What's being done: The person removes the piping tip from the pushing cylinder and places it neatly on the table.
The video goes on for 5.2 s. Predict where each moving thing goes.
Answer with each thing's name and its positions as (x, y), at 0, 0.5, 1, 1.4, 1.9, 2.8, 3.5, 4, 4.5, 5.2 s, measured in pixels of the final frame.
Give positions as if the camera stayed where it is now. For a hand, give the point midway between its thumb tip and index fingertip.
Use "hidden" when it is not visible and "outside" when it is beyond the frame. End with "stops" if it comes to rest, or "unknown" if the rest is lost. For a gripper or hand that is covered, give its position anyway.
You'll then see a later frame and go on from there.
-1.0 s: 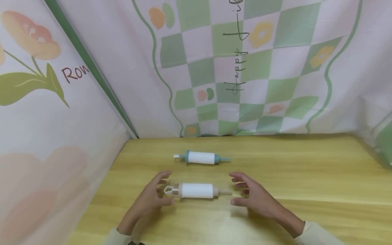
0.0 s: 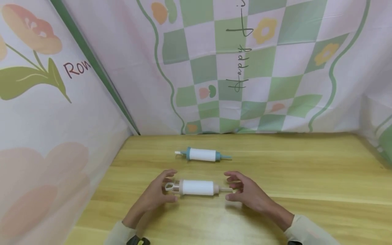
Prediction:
white piping cylinder with pink plunger end: (195, 187) (195, 187) (195, 187) (195, 187) (195, 189) (195, 188) (201, 185) (208, 185) (216, 186) (222, 187)
pink screw collar: (216, 189) (216, 189) (216, 189) (216, 189) (215, 189) (216, 189) (224, 185) (232, 186) (242, 187) (248, 188)
long pink piping tip: (226, 189) (226, 189) (226, 189) (226, 189) (225, 189) (227, 188) (235, 186) (243, 186) (252, 187) (260, 189)
left hand: (186, 185) (187, 185) (188, 185) (189, 188) (189, 189) (189, 189) (194, 184) (201, 185) (208, 185) (214, 186)
right hand: (233, 184) (230, 185) (228, 185) (226, 186) (225, 188) (225, 188) (232, 184) (240, 185) (250, 185) (256, 186)

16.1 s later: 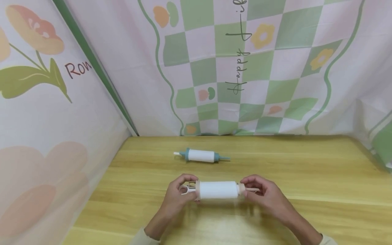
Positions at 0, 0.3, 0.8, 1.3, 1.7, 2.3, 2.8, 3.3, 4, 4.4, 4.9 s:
white piping cylinder with pink plunger end: (215, 190) (217, 189) (216, 190) (213, 191) (211, 187) (203, 186) (196, 190) (191, 191) stops
left hand: (206, 188) (207, 188) (207, 188) (205, 188) (203, 186) (194, 187) (188, 188) stops

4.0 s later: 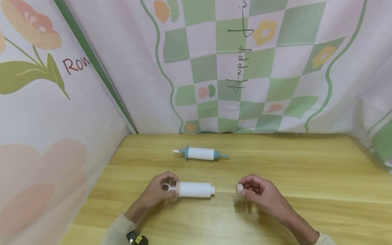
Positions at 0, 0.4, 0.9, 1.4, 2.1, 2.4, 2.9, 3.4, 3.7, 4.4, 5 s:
white piping cylinder with pink plunger end: (192, 190) (192, 190) (193, 190) (195, 186) (198, 184) stops
pink screw collar: (239, 189) (239, 189) (239, 188) (239, 187) (238, 188) (238, 187) (237, 187) (235, 187) (236, 188) (234, 190) (231, 187)
left hand: (187, 188) (187, 188) (186, 187) (186, 183) (195, 177) (203, 177) (222, 182) (235, 188) (239, 189) (241, 192) (238, 187)

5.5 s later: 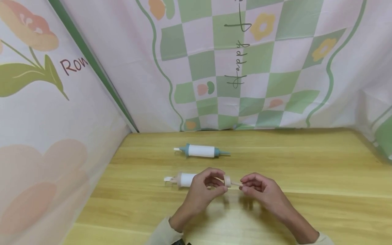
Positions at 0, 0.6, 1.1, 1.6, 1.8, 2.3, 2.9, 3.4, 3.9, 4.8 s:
pink screw collar: (227, 181) (228, 182) (229, 184) (232, 186) (232, 187) (233, 188) (233, 187) (233, 186) (234, 187) (242, 183)
long pink piping tip: (235, 184) (237, 184) (235, 185) (229, 185) (228, 185) (227, 186) (227, 186) (226, 186) (227, 187) (231, 187)
right hand: (250, 185) (251, 185) (247, 184) (246, 185) (246, 186) (246, 186) (244, 183) (241, 184) (242, 184) (251, 182)

